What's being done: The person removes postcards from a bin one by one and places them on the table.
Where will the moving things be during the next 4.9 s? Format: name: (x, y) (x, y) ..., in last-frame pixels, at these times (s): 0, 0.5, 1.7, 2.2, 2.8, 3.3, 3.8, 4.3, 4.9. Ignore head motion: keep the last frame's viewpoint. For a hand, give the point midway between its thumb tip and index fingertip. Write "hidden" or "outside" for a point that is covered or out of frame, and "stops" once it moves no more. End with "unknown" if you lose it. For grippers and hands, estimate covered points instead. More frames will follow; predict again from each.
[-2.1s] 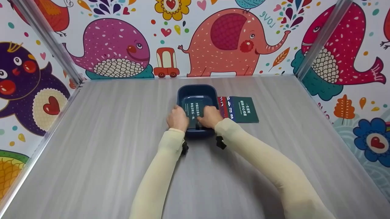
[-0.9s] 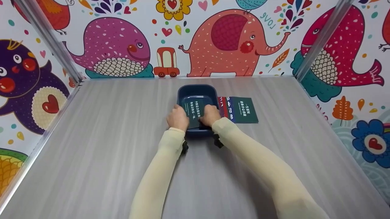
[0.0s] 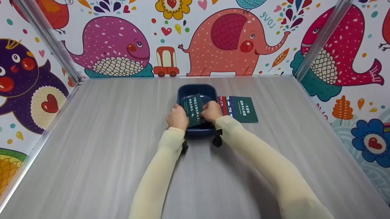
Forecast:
dark green postcard with two long lines of white text: (192, 111) (193, 106) (225, 95) (235, 101) (246, 105) (247, 106) stops
right hand: (202, 117) (202, 113) (233, 104) (247, 106) (256, 111) stops

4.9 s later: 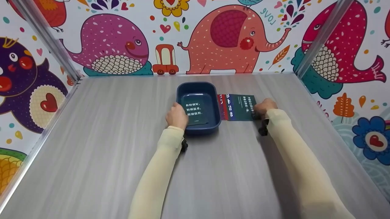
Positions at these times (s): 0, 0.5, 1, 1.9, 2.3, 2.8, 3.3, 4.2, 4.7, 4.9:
right hand: (258, 111) (236, 100) (204, 112) (200, 114) (197, 116) (198, 117) (198, 116) (200, 116) stops

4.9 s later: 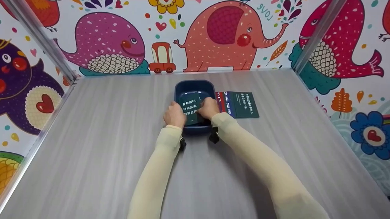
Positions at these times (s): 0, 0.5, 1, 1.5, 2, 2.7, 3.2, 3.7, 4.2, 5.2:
dark green postcard with three lines of white text: (191, 109) (191, 107) (210, 95) (240, 95) (247, 102) (244, 104) (243, 105) stops
right hand: (201, 113) (198, 111) (217, 100) (250, 99) (260, 104) (257, 110) (258, 109) (256, 106) (233, 96) (196, 118)

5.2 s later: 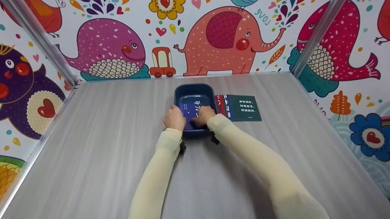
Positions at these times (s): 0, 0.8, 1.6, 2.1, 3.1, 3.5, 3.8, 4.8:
blue-purple postcard with large white characters: (192, 114) (191, 113) (191, 110) (200, 101) (239, 103) (247, 106) (250, 107) (250, 108)
right hand: (195, 122) (198, 119) (203, 113) (211, 105) (254, 104) (262, 105) (264, 107) (261, 111)

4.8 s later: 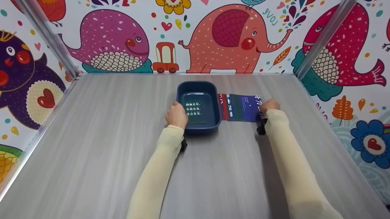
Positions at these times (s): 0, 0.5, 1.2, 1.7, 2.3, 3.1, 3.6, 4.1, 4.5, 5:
right hand: (263, 112) (261, 112) (259, 112) (254, 101) (230, 95) (201, 112) (199, 118) stops

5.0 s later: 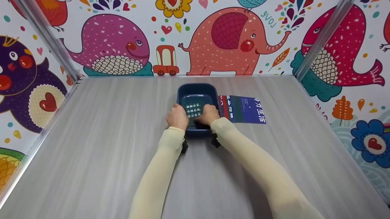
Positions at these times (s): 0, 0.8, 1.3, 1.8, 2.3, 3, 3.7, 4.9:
dark green postcard with three lines of white text: (194, 112) (193, 113) (194, 109) (207, 96) (236, 96) (255, 104) (256, 108) (255, 110)
right hand: (197, 119) (200, 118) (200, 114) (215, 100) (245, 100) (265, 106) (266, 111) (266, 113)

